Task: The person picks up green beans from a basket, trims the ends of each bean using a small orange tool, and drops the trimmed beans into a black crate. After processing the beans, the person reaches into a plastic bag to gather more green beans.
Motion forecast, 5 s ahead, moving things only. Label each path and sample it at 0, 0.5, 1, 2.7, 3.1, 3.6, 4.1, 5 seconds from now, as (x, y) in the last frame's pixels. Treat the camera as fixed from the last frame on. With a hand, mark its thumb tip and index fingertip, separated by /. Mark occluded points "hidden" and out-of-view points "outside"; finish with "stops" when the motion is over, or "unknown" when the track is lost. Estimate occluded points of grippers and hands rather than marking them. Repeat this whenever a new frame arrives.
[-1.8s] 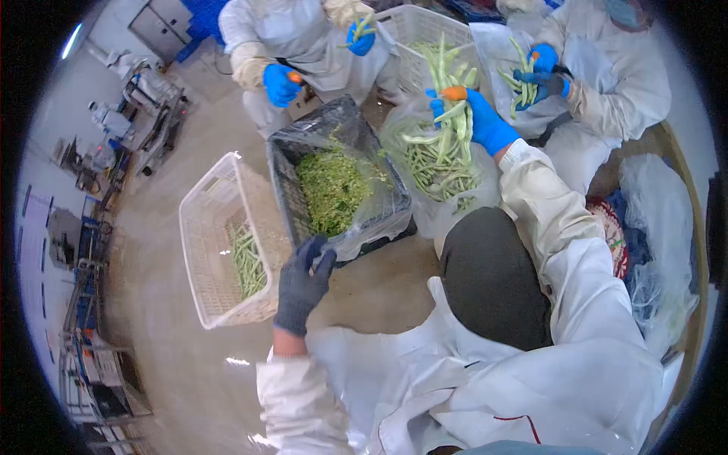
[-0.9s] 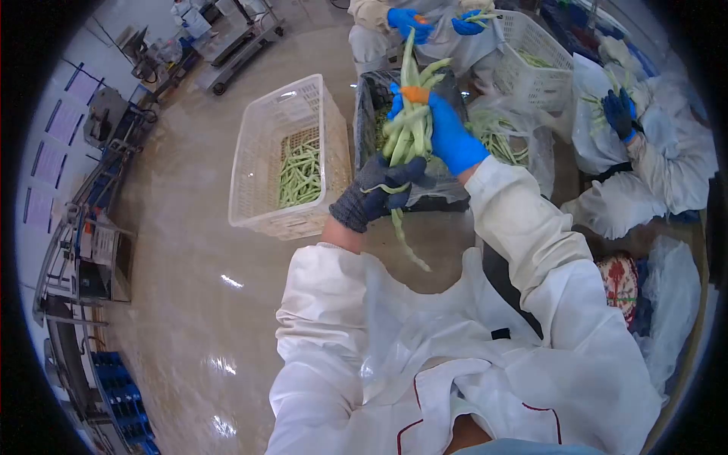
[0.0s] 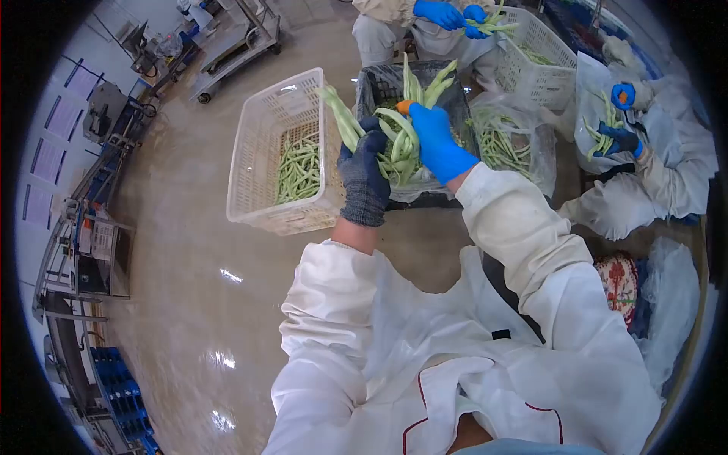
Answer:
bunch of green beans: (400, 127) (390, 125) (360, 121) (339, 174) (306, 185) (308, 194) (279, 202) (275, 193)
small orange trimming tool: (404, 107) (399, 101) (399, 120) (386, 195) (382, 227) (379, 250) (393, 235) (359, 199)
single green bean: hidden hidden hidden hidden (408, 222) (408, 222) (408, 222) (351, 177)
left hand: (374, 135)/(374, 119) (391, 134)/(391, 123) (325, 125)/(336, 117) (316, 141)/(328, 138) (304, 169)/(309, 157) (312, 184)/(316, 179) (263, 191)/(271, 179) (277, 182)/(272, 156)
right hand: (405, 106)/(400, 107) (398, 103)/(406, 95) (397, 119)/(399, 96) (379, 199)/(363, 189) (340, 229)/(330, 222) (375, 248)/(374, 252) (393, 237)/(392, 235) (355, 195)/(347, 178)

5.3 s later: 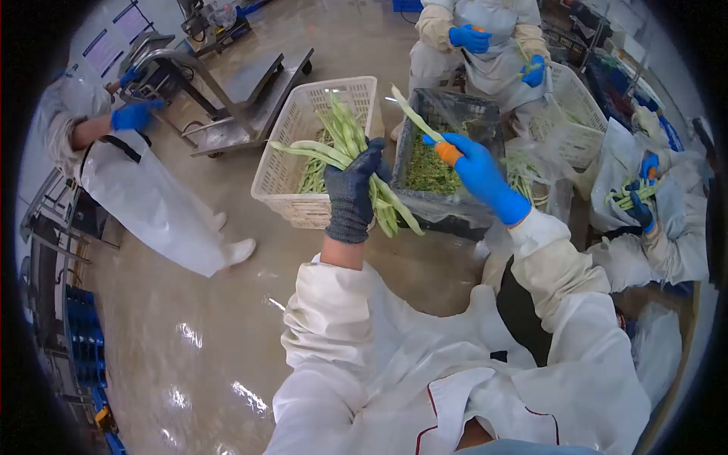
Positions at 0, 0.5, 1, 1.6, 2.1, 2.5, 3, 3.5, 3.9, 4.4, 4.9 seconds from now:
bunch of green beans: (355, 163) (395, 157) (415, 162) (360, 160) (358, 154) (376, 134) (435, 162) (334, 155) (357, 157) (326, 156) (367, 162)
small orange trimming tool: (448, 152) (435, 195) (454, 177) (466, 158) (443, 165) (459, 166) (463, 168) (466, 170) (432, 172) (398, 133) (426, 132)
single green bean: (416, 117) (422, 172) hidden hidden hidden hidden hidden hidden hidden hidden hidden
left hand: (378, 151)/(371, 140) (417, 156)/(418, 146) (427, 182)/(410, 158) (376, 145)/(379, 139) (373, 147)/(372, 135) (389, 150)/(357, 120) (432, 182)/(418, 152) (348, 138)/(338, 126) (360, 147)/(362, 127) (347, 147)/(341, 127) (387, 168)/(385, 155)
right hand: (442, 151)/(433, 140) (430, 194)/(424, 186) (455, 177)/(443, 167) (463, 159)/(459, 156) (442, 165)/(426, 152) (461, 164)/(462, 162) (454, 170)/(452, 160) (466, 169)/(465, 166) (425, 167)/(412, 141) (395, 128)/(391, 107) (419, 129)/(403, 104)

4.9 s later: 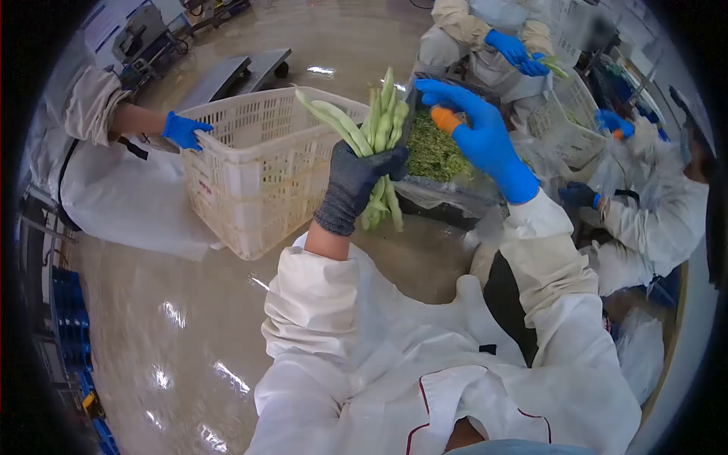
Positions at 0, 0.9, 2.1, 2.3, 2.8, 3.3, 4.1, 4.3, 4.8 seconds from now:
bunch of green beans: (377, 146) (421, 164) (334, 135) (417, 155) (315, 159) (345, 176) (366, 148) (401, 159) (400, 155)
small orange trimming tool: (445, 119) (476, 159) (479, 164) (466, 180) (447, 186) (429, 192) (446, 116) (467, 129) (468, 168)
left hand: (398, 153)/(396, 139) (445, 166)/(437, 152) (374, 139)/(353, 132) (441, 174)/(418, 152) (324, 136)/(316, 125) (381, 171)/(365, 150) (389, 142)/(392, 127) (426, 166)/(425, 152) (425, 172)/(416, 156)
right hand: (438, 116)/(423, 88) (474, 159)/(457, 161) (477, 164)/(478, 157) (469, 174)/(463, 163) (493, 179)/(492, 173) (423, 194)/(415, 189) (439, 115)/(426, 98) (463, 122)/(451, 95) (472, 165)/(464, 155)

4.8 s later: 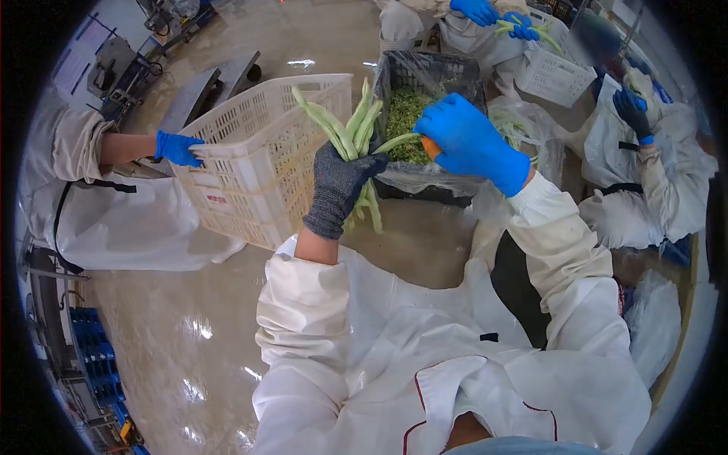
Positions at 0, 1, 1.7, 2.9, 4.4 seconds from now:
bunch of green beans: (354, 146) (353, 131) (383, 143) (370, 138) (321, 147)
small orange trimming tool: (431, 146) (391, 147) (415, 120) hidden (439, 110)
left hand: (383, 159)/(373, 143) (381, 125)/(374, 108) (411, 153)/(404, 144) (392, 142)/(389, 138) (335, 134)/(347, 135)
right hand: (436, 142)/(424, 133) (394, 144)/(378, 133) (409, 119)/(398, 112) (477, 92)/(478, 68) (434, 108)/(426, 105)

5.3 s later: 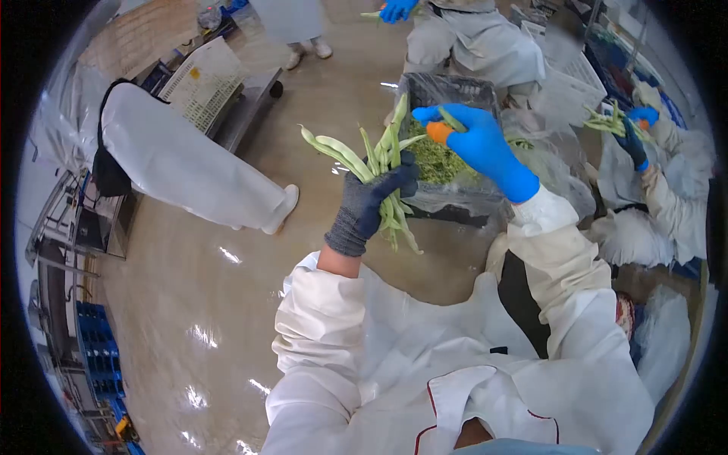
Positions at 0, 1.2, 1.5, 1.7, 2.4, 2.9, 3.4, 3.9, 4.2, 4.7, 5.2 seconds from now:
bunch of green beans: (381, 168) (367, 163) (371, 162) (378, 161) (385, 152) (388, 153) (326, 152) (335, 153) (337, 155) (369, 160) (349, 161)
small orange trimming tool: (439, 133) (468, 122) (441, 164) (453, 133) (444, 150) (439, 158) (470, 139) (440, 171) (435, 175) (440, 143) (444, 112)
left hand: (404, 172)/(407, 158) (390, 161)/(392, 140) (391, 154)/(392, 131) (398, 165)/(397, 142) (412, 164)/(396, 146) (412, 170)/(396, 148) (346, 135)/(330, 119) (360, 135)/(341, 125) (366, 140)/(349, 131) (398, 159)/(394, 147) (372, 155)/(370, 147)
right hand: (437, 128)/(423, 115) (468, 124)/(454, 101) (443, 164)/(425, 156) (446, 137)/(441, 127) (444, 155)/(428, 138) (452, 163)/(432, 146) (469, 131)/(462, 120) (441, 171)/(424, 162) (435, 183)/(438, 174) (472, 124)/(462, 106) (441, 109)/(430, 115)

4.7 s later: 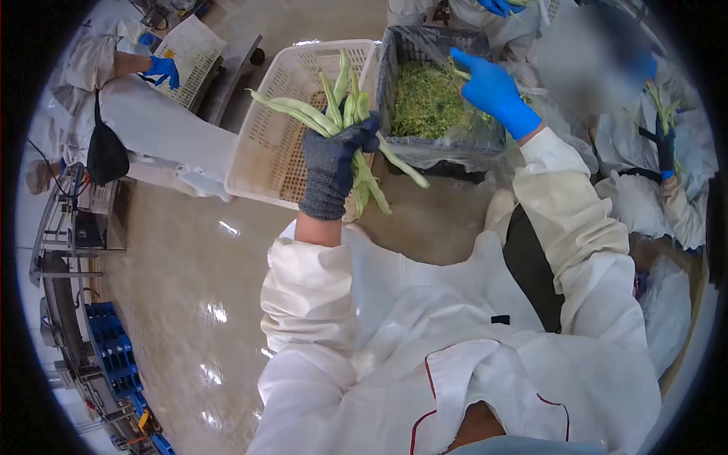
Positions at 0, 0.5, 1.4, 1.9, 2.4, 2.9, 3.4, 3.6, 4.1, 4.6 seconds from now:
bunch of green beans: (341, 127) (321, 130) (341, 124) (310, 103) (313, 103) (361, 107) (339, 112) (332, 114) (275, 128) (346, 117)
small orange trimming tool: (423, 102) (426, 67) (401, 121) (451, 110) (418, 116) (399, 120) (380, 106) (373, 100) (401, 110) (427, 121)
left hand: (374, 124)/(369, 110) (345, 121)/(344, 111) (364, 141)/(355, 133) (309, 84)/(317, 69) (317, 83)/(315, 69) (385, 124)/(380, 120) (370, 125)/(362, 109) (372, 122)/(361, 112) (287, 103)/(288, 85) (358, 95)/(354, 81)
right hand: (461, 80)/(449, 60) (422, 64)/(410, 72) (400, 116)/(386, 104) (445, 110)/(443, 105) (412, 120)/(403, 112) (400, 126)/(405, 116) (399, 120)/(401, 114) (381, 108)/(384, 106) (445, 85)/(446, 86) (430, 123)/(413, 117)

